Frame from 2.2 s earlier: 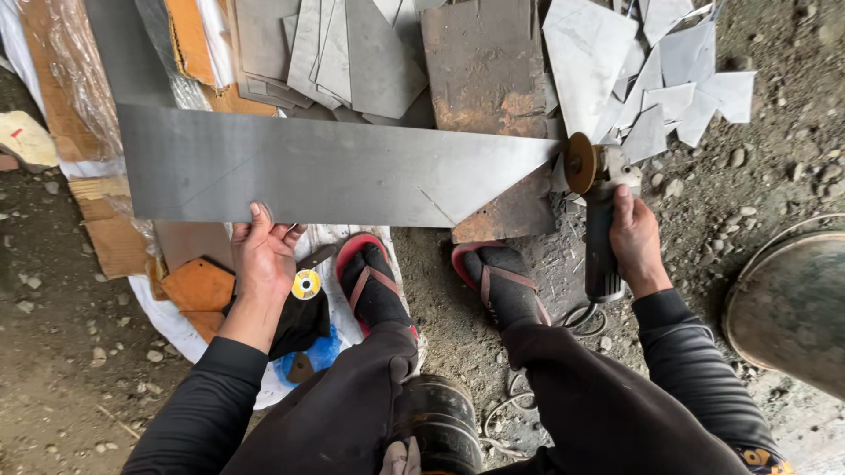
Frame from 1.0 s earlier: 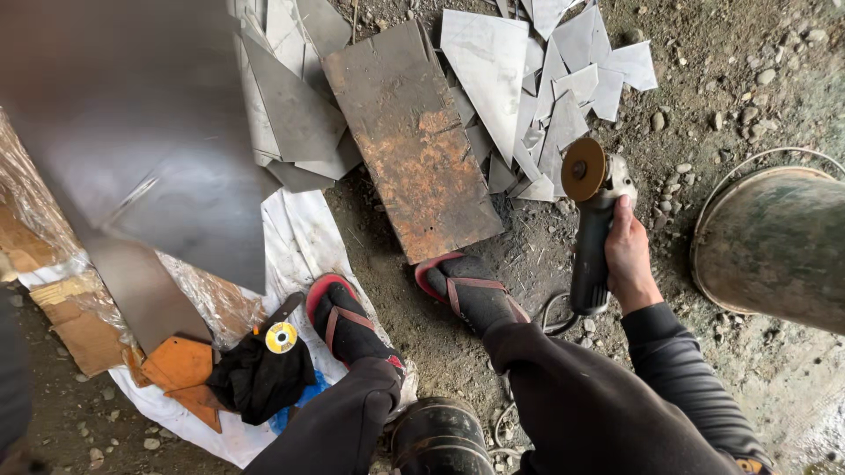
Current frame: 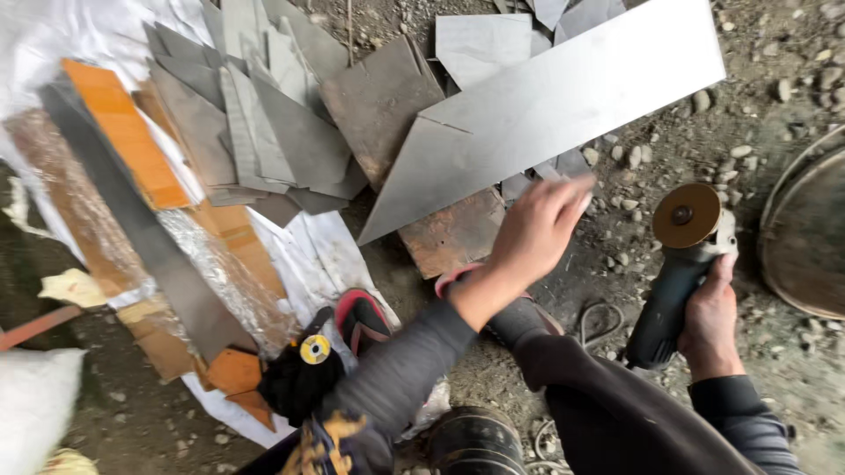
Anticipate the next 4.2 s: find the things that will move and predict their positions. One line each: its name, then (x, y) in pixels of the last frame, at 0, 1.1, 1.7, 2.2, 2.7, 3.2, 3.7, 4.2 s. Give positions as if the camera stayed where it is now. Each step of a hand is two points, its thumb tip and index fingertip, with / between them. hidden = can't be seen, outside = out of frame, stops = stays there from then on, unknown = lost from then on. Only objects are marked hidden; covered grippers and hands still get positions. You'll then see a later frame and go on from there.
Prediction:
angle grinder: (684, 268) (633, 265) (621, 261) (591, 249) (579, 233) (580, 224) (581, 222) (582, 216)
long steel sheet: (548, 108) (563, 96) (554, 96) (549, 104) (539, 99) (537, 95) stops
left hand: (585, 203)/(589, 183) (437, 172)/(404, 162) (428, 190)/(385, 152) (467, 207)/(472, 171) (491, 215)/(480, 172) (493, 214)/(483, 170) (494, 214)/(484, 169) (500, 221)/(488, 172)
right hand: (729, 254)/(679, 255) (665, 243)/(635, 254) (650, 237)/(628, 252) (608, 232)/(602, 234) (591, 215)/(593, 218) (586, 207)/(594, 212) (588, 201)/(593, 214) (586, 199)/(600, 211)

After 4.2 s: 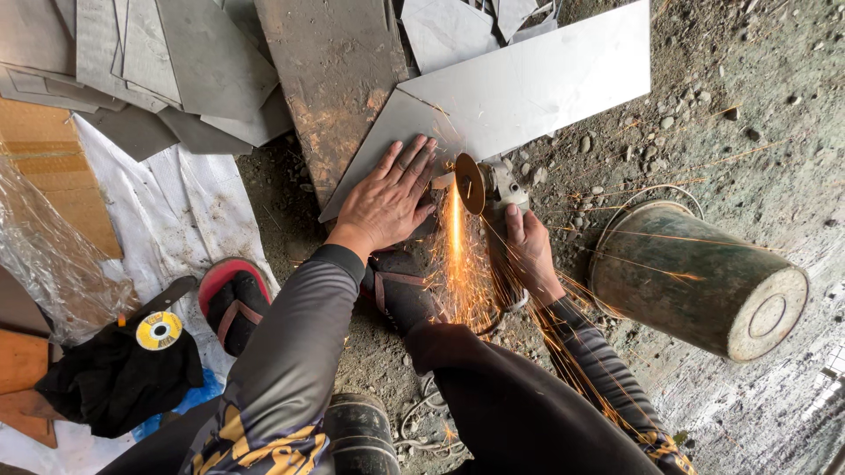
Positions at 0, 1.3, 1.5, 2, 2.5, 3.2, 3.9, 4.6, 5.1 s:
angle grinder: (498, 222) (496, 210) (495, 208) (496, 204) (496, 202) (497, 195) (497, 185) (497, 178) (498, 172)
left hand: (434, 209)/(434, 155) (432, 218)/(434, 158) (433, 218)/(434, 158) (438, 232)/(432, 157) (431, 243)/(433, 159) stops
right hand: (512, 207)/(508, 221) (509, 196)/(506, 205) (509, 194)/(506, 205) (509, 191)/(508, 205) (510, 187)/(503, 199) (510, 180)/(505, 196) (509, 172)/(502, 188) (511, 163)/(502, 177) (512, 157)/(502, 172)

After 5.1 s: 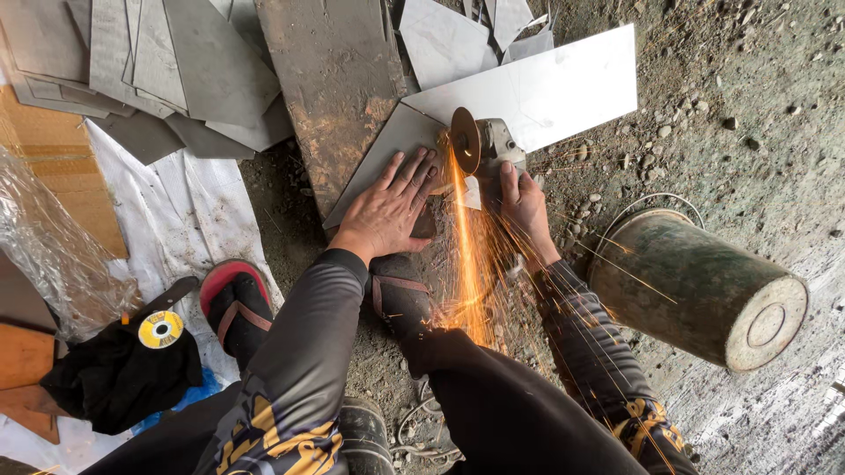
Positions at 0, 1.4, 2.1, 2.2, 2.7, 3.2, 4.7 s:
angle grinder: (495, 179) (494, 230) (494, 216) (494, 215) (495, 207) (494, 201) (491, 196)
long steel sheet: (500, 102) (503, 112) (504, 111) (503, 110) (502, 108) (503, 106) (530, 95)
right hand: (508, 165)/(499, 179) (505, 213)/(504, 228) (509, 198)/(504, 215) (509, 199)/(502, 211) (509, 190)/(505, 208) (508, 182)/(502, 203) (506, 175)/(504, 202)

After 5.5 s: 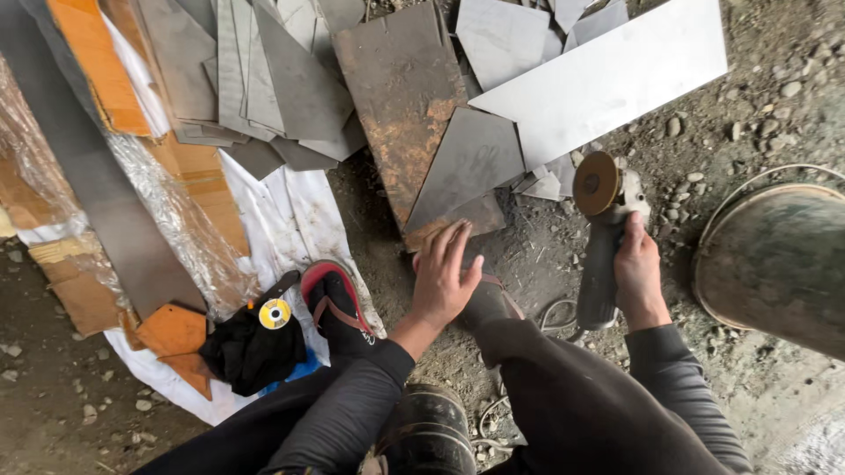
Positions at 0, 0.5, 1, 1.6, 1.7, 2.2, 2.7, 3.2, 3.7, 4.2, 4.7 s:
angle grinder: (605, 235) (593, 239) (594, 238) (592, 250) (588, 254) (591, 264) (607, 268) (606, 268) (619, 262) (599, 260) (576, 254)
long steel sheet: (614, 77) (614, 77) (614, 77) (614, 77) (614, 77) (614, 77) (628, 101) (622, 119) (607, 96) (435, 121) (457, 129)
pointed kite-shaped steel piece: (471, 158) (473, 157) (458, 157) (369, 167) (317, 155) (222, 32) (230, 96) stops
left hand: (480, 261)/(465, 226) (415, 215)/(373, 205) (381, 185)/(377, 190) (316, 171)/(325, 177) (263, 146)/(274, 153) (318, 7)/outside (560, 84)/(544, 72) (538, 130)/(526, 124) (504, 98)/(507, 91) (360, 188)/(357, 192) (401, 195)/(390, 197)
right hand: (635, 217)/(606, 225) (632, 225)/(595, 231) (634, 227)/(599, 231) (624, 235)/(597, 243) (619, 241)/(595, 254) (621, 250)/(593, 262) (643, 254)/(608, 260) (645, 254)/(608, 260) (658, 256)/(618, 259) (631, 247)/(604, 252) (601, 236)/(584, 240)

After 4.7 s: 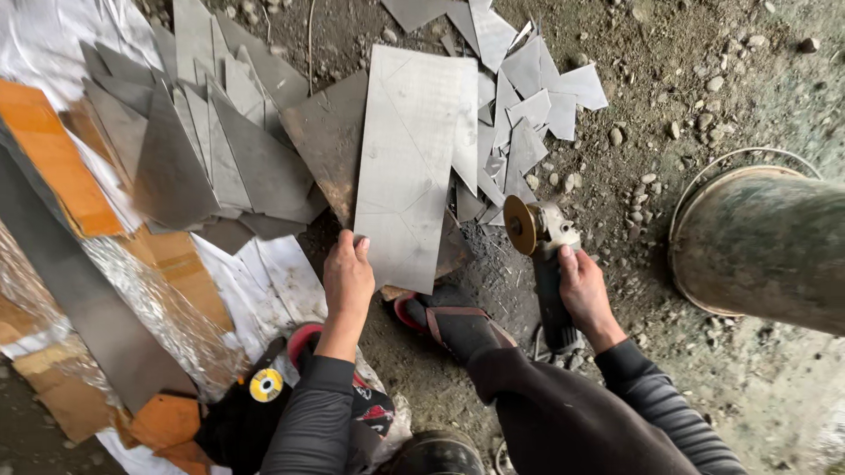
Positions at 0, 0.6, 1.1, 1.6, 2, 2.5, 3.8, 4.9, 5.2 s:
angle grinder: (547, 267) (529, 256) (523, 243) (523, 238) (525, 230) (528, 222) (530, 219) (531, 212) (527, 209)
long steel sheet: (408, 169) (423, 167) (433, 162) (432, 162) (436, 159) (440, 158) (444, 156) stops
left hand: (367, 240)/(357, 243) (379, 238)/(330, 212) (396, 230)/(362, 232) (395, 228)/(366, 235) (401, 227)/(364, 229) (403, 223)/(367, 224) (409, 221)/(376, 225) stops
right hand: (565, 246)/(553, 251) (537, 237)/(538, 238) (526, 222)/(535, 225) (527, 216)/(541, 230) (532, 206)/(538, 223) (530, 197)/(545, 217) (531, 196)/(545, 209) (533, 190)/(546, 210) (528, 189)/(542, 203)

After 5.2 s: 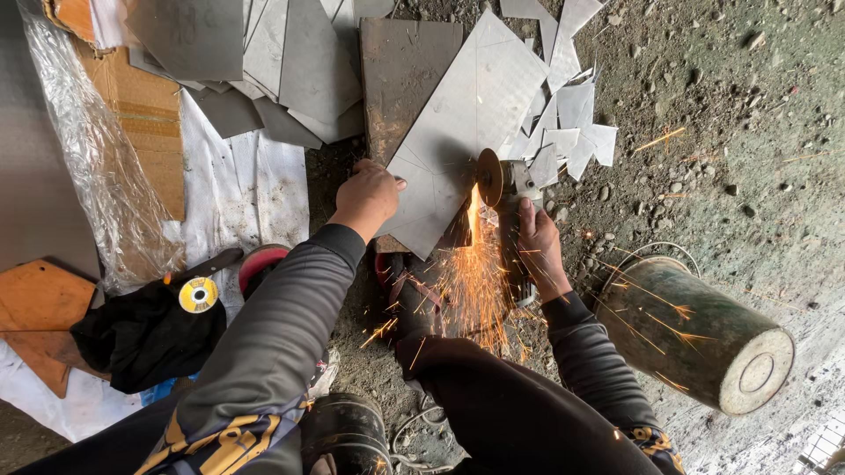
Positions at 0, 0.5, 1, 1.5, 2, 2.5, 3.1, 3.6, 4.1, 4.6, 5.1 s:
angle grinder: (511, 218) (511, 216) (512, 212) (512, 208) (513, 205) (513, 203) (515, 202) (517, 199) (516, 197) stops
right hand: (527, 201)/(520, 218) (525, 198)/(520, 217) (527, 196)/(517, 214) (527, 190)/(524, 212) (528, 188)/(522, 213) (530, 187)/(520, 213) (530, 185)/(521, 206) (534, 179)/(528, 199) (534, 178)/(520, 195) stops

